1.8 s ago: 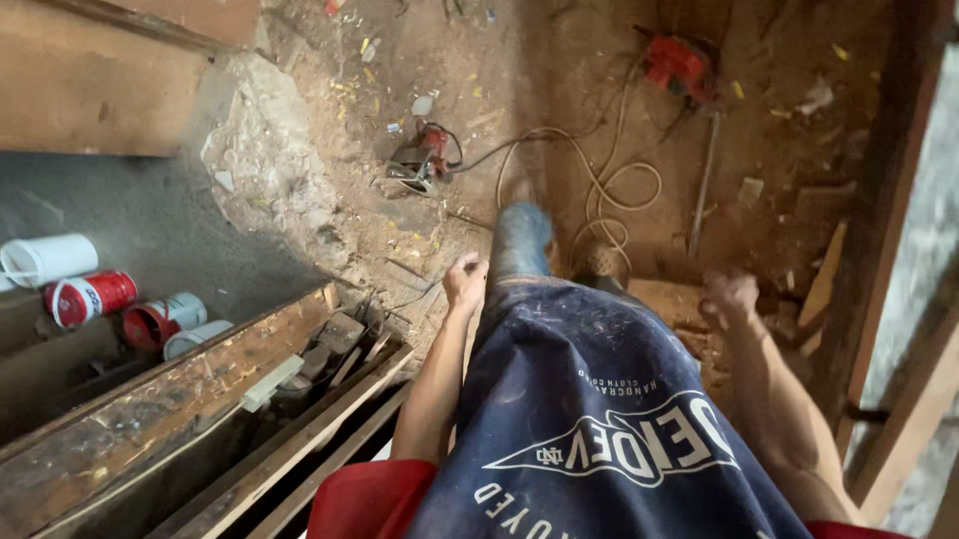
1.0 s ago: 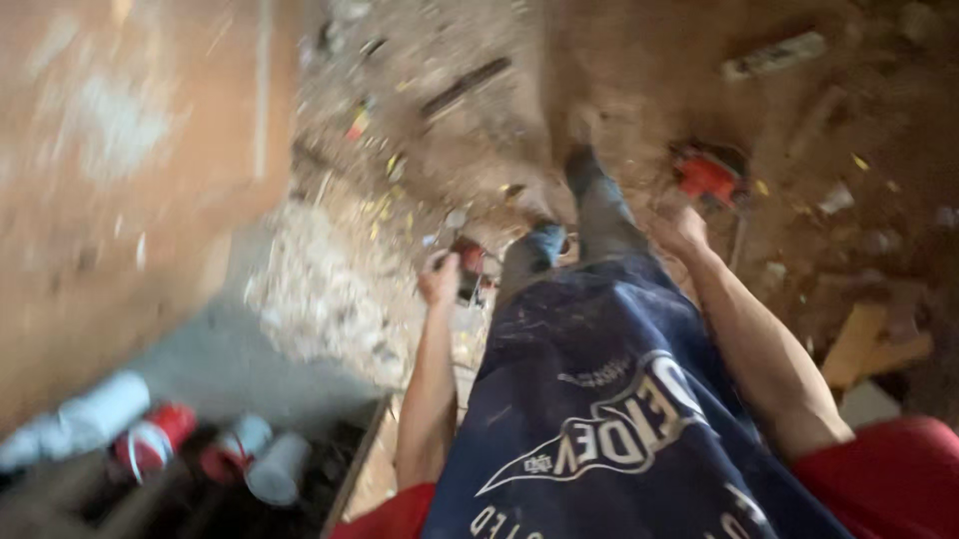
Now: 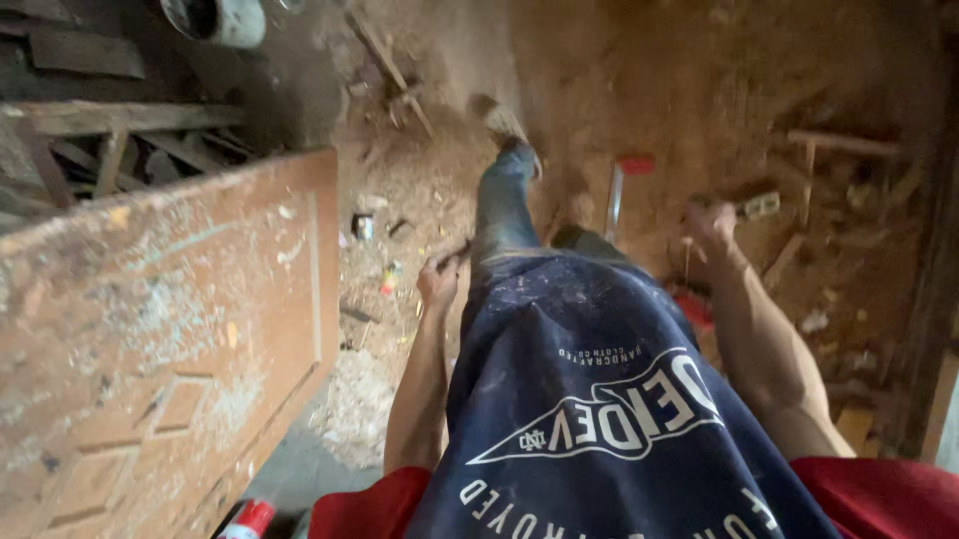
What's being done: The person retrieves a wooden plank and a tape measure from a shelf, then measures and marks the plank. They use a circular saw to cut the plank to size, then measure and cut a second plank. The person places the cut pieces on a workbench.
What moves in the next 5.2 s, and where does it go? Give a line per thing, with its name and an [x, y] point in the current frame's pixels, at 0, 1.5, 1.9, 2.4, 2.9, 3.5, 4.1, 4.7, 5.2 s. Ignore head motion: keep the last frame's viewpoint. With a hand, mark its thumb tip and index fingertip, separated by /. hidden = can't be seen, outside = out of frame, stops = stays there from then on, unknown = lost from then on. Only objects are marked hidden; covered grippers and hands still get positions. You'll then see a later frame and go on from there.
left hand: [459, 250]/[450, 247] [417, 51]/[443, 71] [403, 50]/[430, 66] [456, 56]/[484, 53] [529, 34]/[550, 6] [639, 284]/[631, 251] [628, 470]/[626, 446] [532, 495]/[534, 486] [442, 445]/[445, 436]
right hand: [680, 195]/[677, 191] outside outside outside [295, 71]/[301, 66] [437, 285]/[431, 281] [464, 447]/[460, 440] [440, 459]/[442, 455] [423, 423]/[424, 421]

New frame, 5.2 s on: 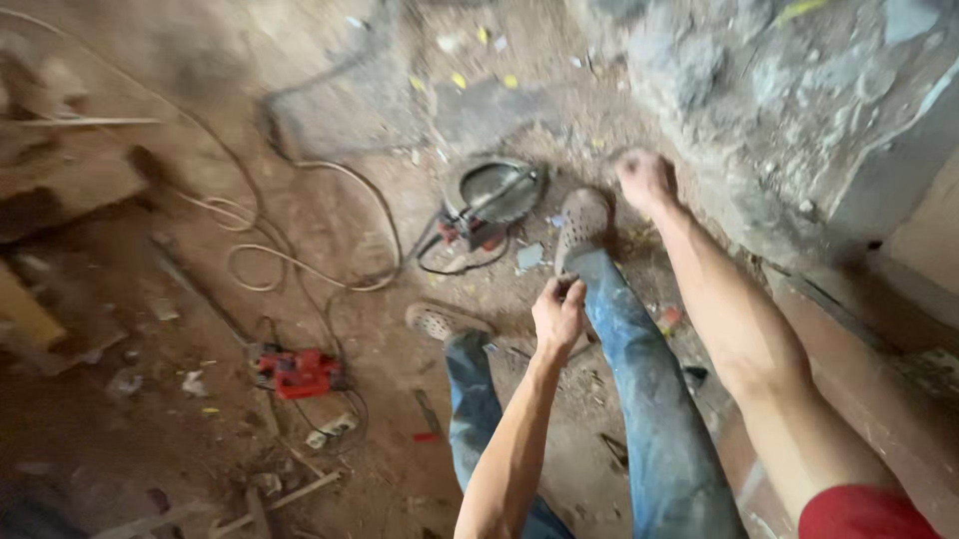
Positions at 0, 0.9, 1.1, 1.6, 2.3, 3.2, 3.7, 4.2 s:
left hand: [578, 288]/[573, 281] [559, 300]/[558, 299] [536, 332]/[535, 327] [260, 521]/[269, 506] outside outside outside outside
right hand: [624, 169]/[621, 167] [571, 163]/[578, 165] [537, 297]/[533, 295] [337, 439]/[355, 433] outside outside outside outside

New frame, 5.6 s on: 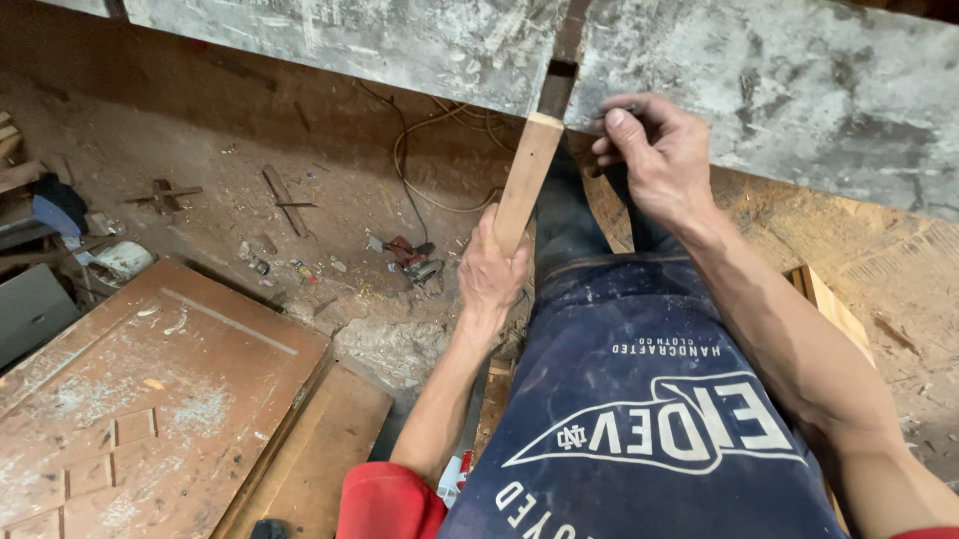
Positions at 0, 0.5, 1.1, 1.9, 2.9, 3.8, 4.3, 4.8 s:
light wooden plank: [491, 269] [486, 250] [485, 245] [486, 245] [274, 174] [484, 2] [428, 20] [438, 28]
left hand: [525, 237]/[494, 201] [528, 244]/[494, 204] [530, 248]/[498, 206] [523, 247]/[491, 208] [480, 176]/[492, 140] [499, 74]/outside [413, 158]/[419, 121] [389, 212]/[390, 190]
right hand: [609, 116]/[599, 106] [550, 98]/[551, 96] [550, 100]/[550, 99] [547, 95]/[550, 92] [698, 120]/[730, 78] [727, 140]/[736, 111] [487, 205]/[513, 154] [617, 197]/[631, 189]

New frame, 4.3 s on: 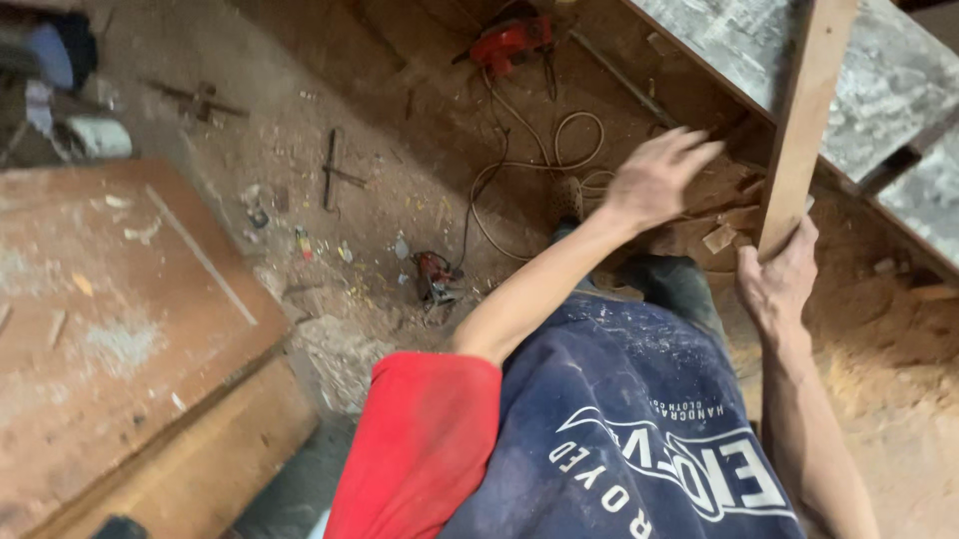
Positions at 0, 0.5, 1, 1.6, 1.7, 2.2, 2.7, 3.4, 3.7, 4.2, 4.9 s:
light wooden plank: [817, 67] [833, 76] [833, 76] [833, 76] [833, 76] [833, 76] [833, 76] outside outside outside [857, 26]
red and grey circular saw: [436, 279] [436, 279] [436, 279] [436, 279] [436, 279] [431, 287] [480, 323] [666, 353] [707, 381] [689, 324] [687, 304]
left hand: [672, 170]/[714, 142] [575, 211]/[582, 193] [606, 191]/[595, 171] [525, 257]/[527, 241] [514, 281]/[513, 270] [527, 249]/[523, 240] [580, 237]/[578, 225] [838, 30]/outside outside outside [798, 119]/outside
right hand: [743, 237]/[807, 203] [819, 283]/[824, 283] [545, 317]/[537, 313] [472, 296]/[470, 293] [476, 287]/[473, 285] [453, 266]/[449, 278] [489, 330]/[481, 329] [661, 364]/[666, 364] [689, 396]/[716, 394] [648, 383]/[694, 361] [648, 372]/[679, 353]

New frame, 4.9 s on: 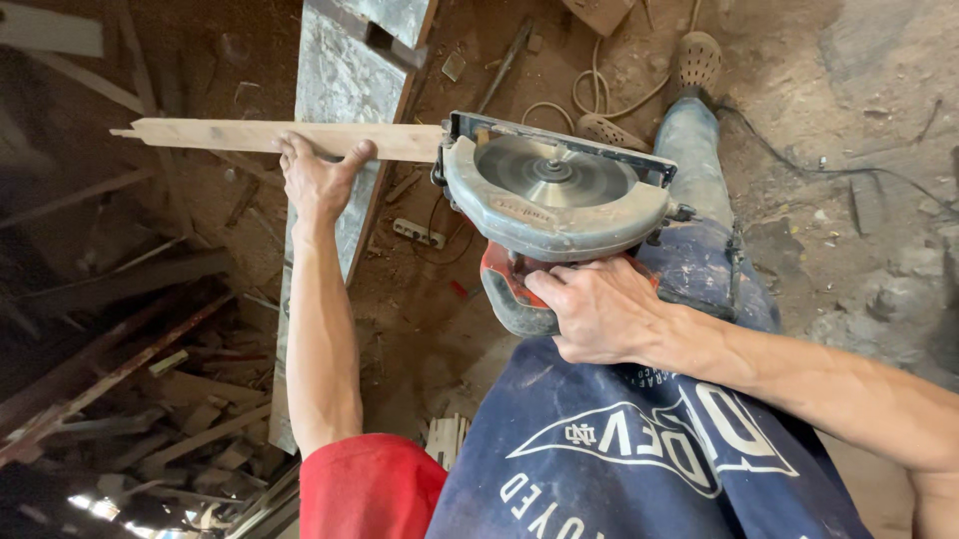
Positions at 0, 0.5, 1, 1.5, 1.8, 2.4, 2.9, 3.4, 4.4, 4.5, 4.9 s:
light wooden plank: [307, 139] [299, 138] [294, 138] [291, 138] [289, 139] [281, 137] [273, 137] [273, 137] [287, 141] [286, 142] [282, 155]
red and grey circular saw: [551, 210] [547, 207] [541, 204] [537, 201] [529, 200] [509, 194] [485, 189] [463, 184] [530, 211] [596, 219] [743, 213]
left hand: [375, 144]/[281, 132] [377, 145]/[279, 133] [376, 146]/[280, 134] [377, 146]/[281, 135] [378, 148]/[284, 135] [379, 149]/[285, 135] [378, 150]/[285, 136] [365, 146]/[286, 136] [358, 139]/[287, 128] [360, 136]/[290, 109] [403, 149]/[358, 115]
right hand: [561, 329]/[545, 291] [561, 323]/[540, 286] [560, 321]/[546, 288] [557, 316]/[544, 288] [551, 313]/[539, 285] [541, 310]/[524, 280] [525, 307]/[502, 272] [510, 292]/[475, 258] [597, 300]/[547, 259] [657, 318]/[620, 267] [748, 263]/[757, 239]

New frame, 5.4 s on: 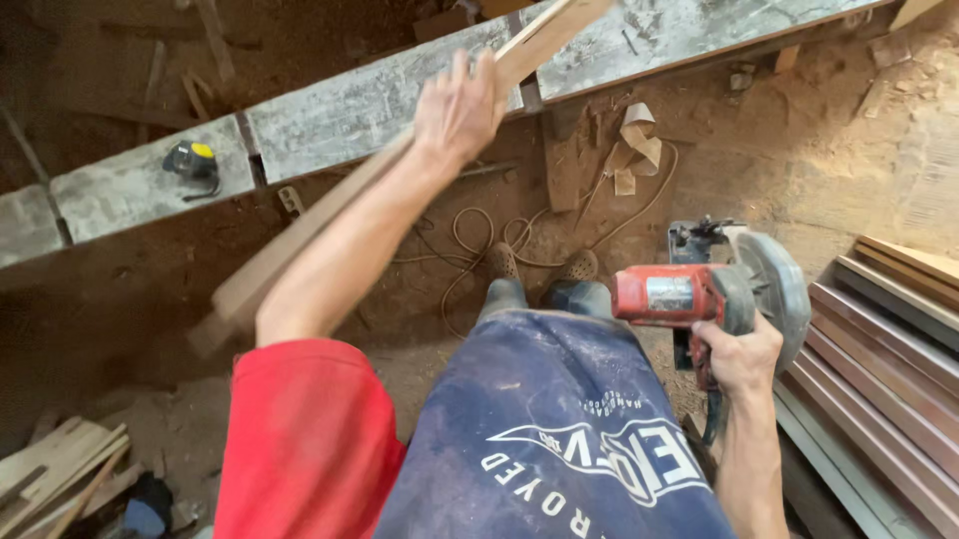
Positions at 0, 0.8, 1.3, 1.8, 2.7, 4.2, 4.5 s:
light wooden plank: [405, 153] [508, 240] [514, 233] [532, 226] [561, 206] [472, 194] [472, 194]
red and grey circular saw: [719, 296] [684, 230] [690, 208] [714, 195] [705, 210] [668, 215] [646, 190]
left hand: [496, 92]/[477, 60] [534, 172]/[504, 172] [537, 179]/[509, 178] [549, 177]/[518, 181] [574, 179]/[539, 180] [506, 163]/[479, 152] [505, 169]/[480, 159]
right hand: [701, 326]/[708, 312] [673, 264]/[684, 254] [680, 245]/[686, 229] [710, 227]/[713, 209] [713, 233]/[712, 214] [654, 250]/[666, 222] [632, 236]/[647, 205]

